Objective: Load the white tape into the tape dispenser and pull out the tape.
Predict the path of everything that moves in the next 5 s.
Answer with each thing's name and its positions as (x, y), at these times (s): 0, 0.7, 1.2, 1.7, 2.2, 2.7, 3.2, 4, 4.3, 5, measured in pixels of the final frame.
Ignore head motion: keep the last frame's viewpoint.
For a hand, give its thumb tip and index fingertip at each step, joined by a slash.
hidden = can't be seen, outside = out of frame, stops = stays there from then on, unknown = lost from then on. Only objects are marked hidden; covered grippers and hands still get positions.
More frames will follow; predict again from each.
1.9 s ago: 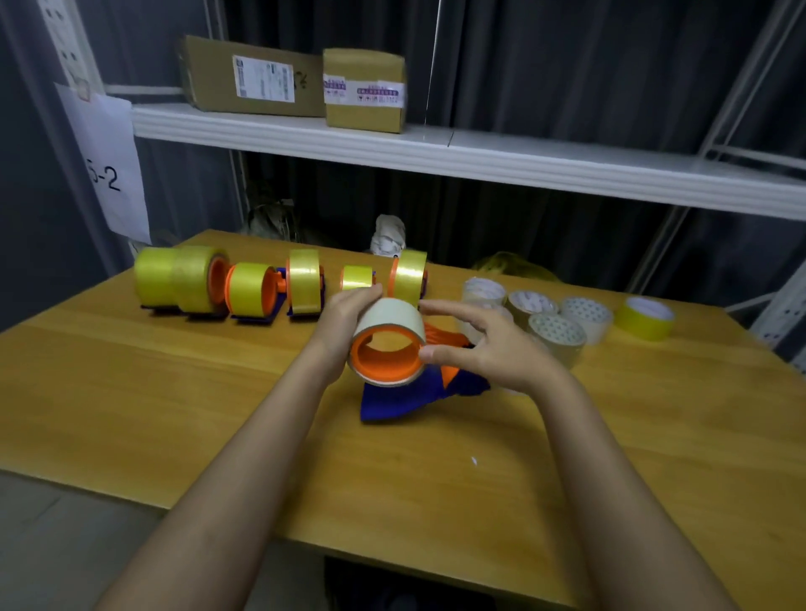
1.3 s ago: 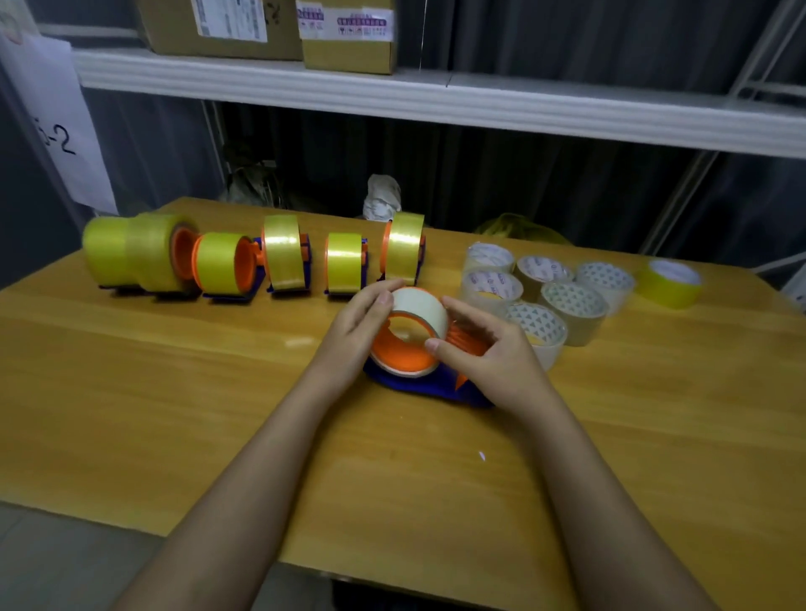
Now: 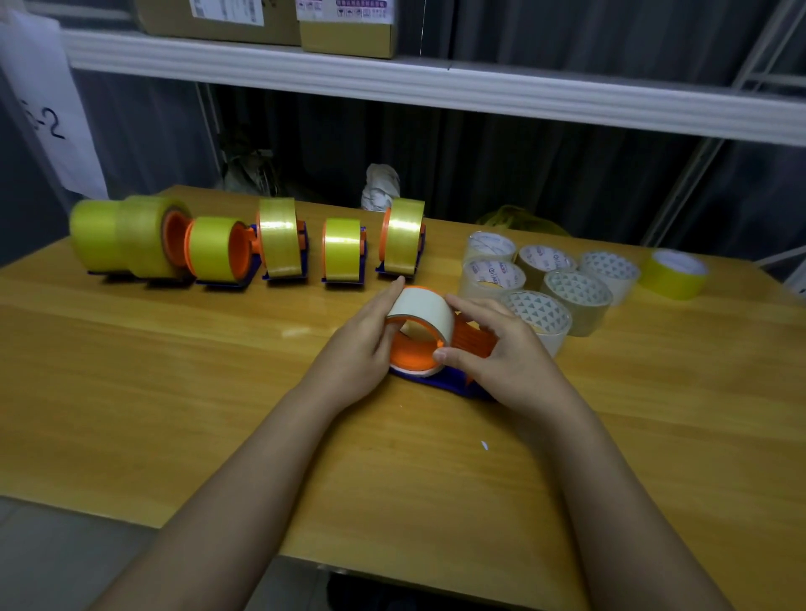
orange and blue tape dispenser: (436, 353) (438, 354) (438, 351) (434, 347) (427, 331) (430, 340) (418, 317) (430, 322) (447, 284) (637, 203)
white tape roll: (418, 331) (421, 332) (420, 330) (419, 325) (413, 309) (411, 314) (446, 322) (519, 300) (561, 286) (682, 335)
left hand: (398, 319)/(402, 268) (393, 321)/(405, 266) (388, 318)/(404, 266) (385, 312)/(399, 266) (380, 301)/(395, 248) (382, 300)/(384, 249) (426, 302)/(413, 256) (398, 262)/(405, 269) (431, 220)/(437, 223) (653, 150)/(652, 167)
right hand: (432, 348)/(443, 284) (432, 349)/(443, 294) (430, 348)/(441, 298) (432, 339)/(442, 290) (423, 339)/(438, 267) (421, 340)/(438, 288) (473, 316)/(467, 270) (550, 280)/(549, 256) (613, 268)/(607, 255) (702, 279)/(692, 290)

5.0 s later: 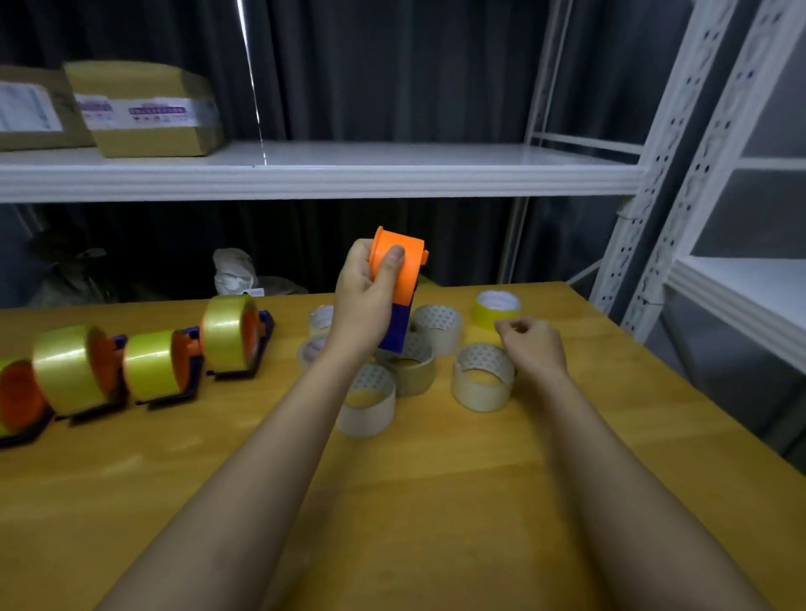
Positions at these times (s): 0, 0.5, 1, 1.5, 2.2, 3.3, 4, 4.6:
orange and blue tape dispenser: (395, 287) (420, 257) (399, 260) (299, 325) (251, 410) (217, 419) (223, 441) (250, 427)
yellow tape roll: (497, 310) (490, 300) (474, 278) (373, 303) (283, 391) (257, 396) (216, 439) (242, 415)
left hand: (396, 242)/(396, 257) (428, 222)/(429, 229) (403, 224)/(403, 231) (284, 272)/(292, 286) (239, 377)/(263, 377) (218, 381)/(234, 376) (130, 359)/(201, 388) (129, 366)/(227, 362)
right hand: (500, 321)/(499, 329) (468, 305)/(491, 272) (453, 278)/(472, 250) (371, 271)/(382, 263) (265, 374)/(291, 344) (306, 350)/(298, 328) (228, 418)/(230, 363) (228, 420)/(261, 371)

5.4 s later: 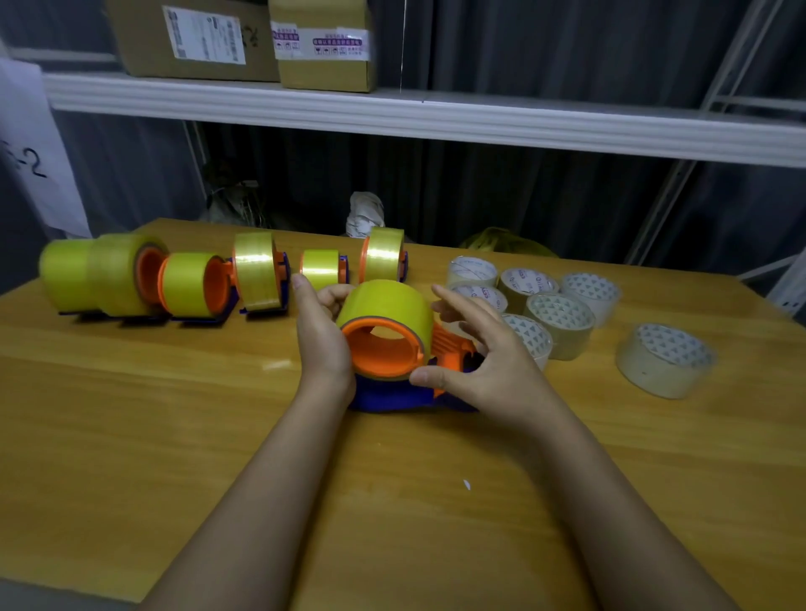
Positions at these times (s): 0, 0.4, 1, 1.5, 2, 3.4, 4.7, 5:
orange and blue tape dispenser: (411, 360) (415, 357) (431, 325) (437, 333) (430, 335) (424, 327) (401, 293) (389, 294)
yellow tape roll: (385, 330) (392, 325) (421, 305) (432, 316) (424, 316) (426, 311) (424, 304) (421, 305)
left hand: (298, 273)/(359, 294) (365, 264)/(394, 287) (404, 283)/(421, 277) (414, 314)/(435, 289) (410, 307)/(430, 286) (413, 307)/(432, 285) (434, 314)/(439, 288) (437, 318)/(443, 303)
right hand: (405, 376)/(427, 279) (427, 356)/(435, 289) (468, 304)/(468, 275) (418, 349)/(457, 272) (412, 368)/(444, 269) (417, 364)/(449, 267) (465, 306)/(462, 299) (463, 313)/(460, 308)

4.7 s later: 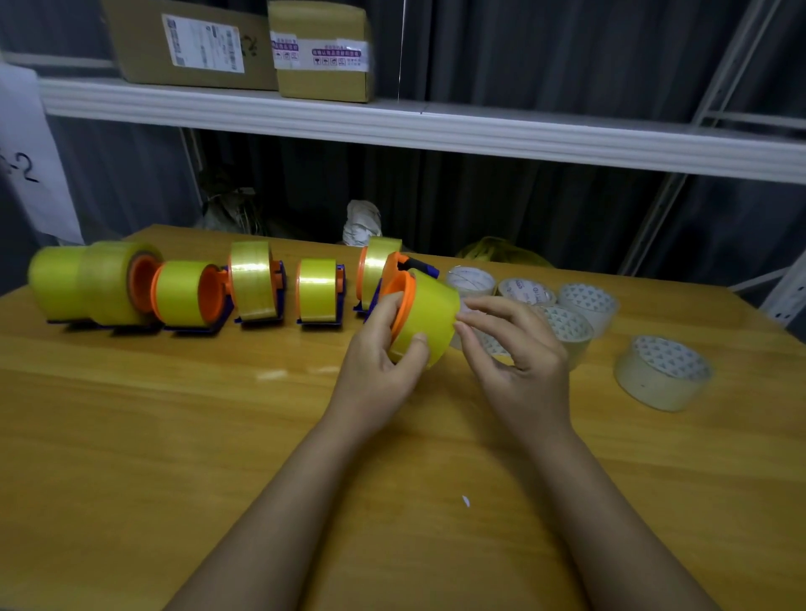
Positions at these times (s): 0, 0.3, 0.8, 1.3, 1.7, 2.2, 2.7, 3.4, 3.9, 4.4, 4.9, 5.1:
orange and blue tape dispenser: (401, 306) (388, 308) (401, 307) (390, 315) (392, 314) (389, 315) (416, 323) (428, 347) (434, 358) (439, 358) (433, 364) (434, 363)
yellow tape roll: (423, 317) (421, 318) (421, 322) (424, 327) (424, 328) (423, 327) (430, 335) (435, 355) (426, 363) stops
left hand: (434, 328)/(439, 301) (437, 331)/(443, 317) (429, 329)/(429, 302) (437, 338)/(443, 328) (436, 336)/(448, 320) (434, 337)/(441, 334) (439, 338)/(444, 313) (442, 341)/(447, 337) (440, 340)/(424, 361) (433, 331)/(400, 366) (418, 326)/(414, 354) (418, 326)/(417, 354)
right hand: (465, 319)/(462, 312) (462, 326)/(459, 321) (463, 323)/(459, 313) (464, 328)/(458, 322) (466, 326)/(459, 320) (461, 328)/(456, 325) (490, 310)/(472, 309) (482, 314)/(477, 317) (495, 314)/(487, 319) (514, 308)/(506, 310) (502, 316)/(485, 311) (501, 317)/(486, 313)

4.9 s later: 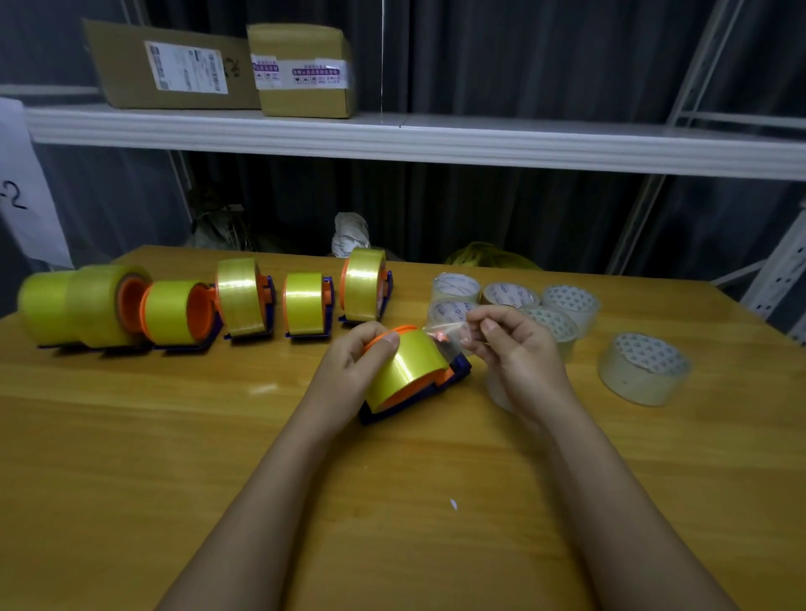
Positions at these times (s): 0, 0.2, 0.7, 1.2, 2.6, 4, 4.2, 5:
orange and blue tape dispenser: (416, 370) (416, 370) (414, 369) (416, 371) (415, 355) (401, 346) stops
yellow tape roll: (404, 368) (404, 368) (404, 368) (406, 372) (386, 356) (377, 355) stops
left hand: (399, 334)/(396, 362) (399, 335)/(399, 361) (400, 334)/(394, 361) (401, 337)/(396, 364) (359, 303)/(367, 344) (379, 336)/(375, 339) (388, 341)/(380, 343) (386, 339)/(376, 341)
right hand: (482, 321)/(464, 317) (481, 322)/(465, 319) (484, 326)/(462, 323) (460, 329)/(462, 329) (481, 316)/(479, 332) (462, 333)/(450, 343) (463, 340)/(452, 348) (475, 336)/(467, 348)

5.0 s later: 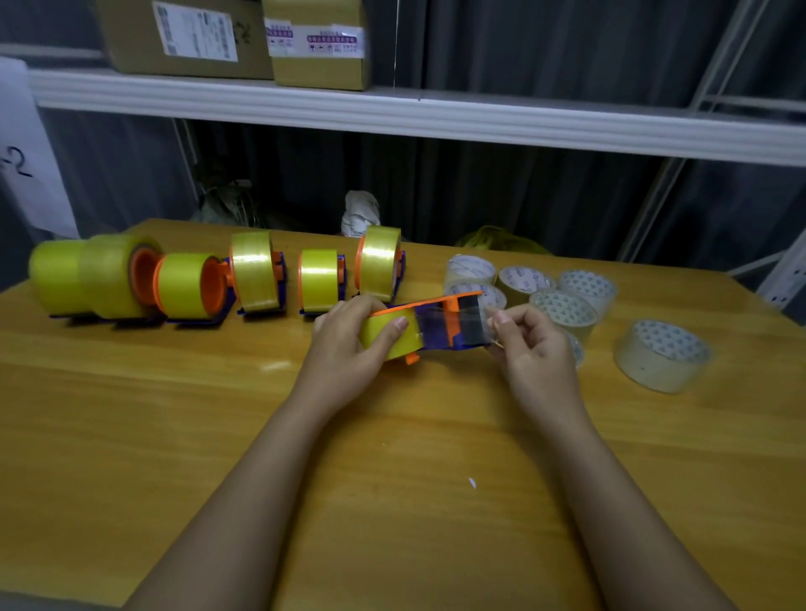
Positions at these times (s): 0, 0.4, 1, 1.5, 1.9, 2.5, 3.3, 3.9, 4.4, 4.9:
orange and blue tape dispenser: (421, 326) (413, 320) (415, 323) (416, 328) (420, 329) (420, 323) (420, 324) (416, 321) (406, 323) (402, 321)
left hand: (407, 315)/(395, 318) (396, 306)/(387, 314) (399, 309)/(391, 312) (401, 311)/(393, 314) (404, 312)/(394, 316) (398, 306)/(393, 314) (402, 312)/(393, 308) (377, 304)/(387, 295) (393, 315)/(392, 306) (379, 308)/(385, 306)
right hand: (496, 316)/(489, 327) (482, 323)/(481, 334) (489, 318)/(489, 333) (496, 311)/(492, 329) (501, 305)/(496, 317) (503, 311)/(499, 314) (514, 304)/(509, 307) (518, 305)/(509, 309) (500, 305)/(498, 313) (493, 303)/(492, 309)

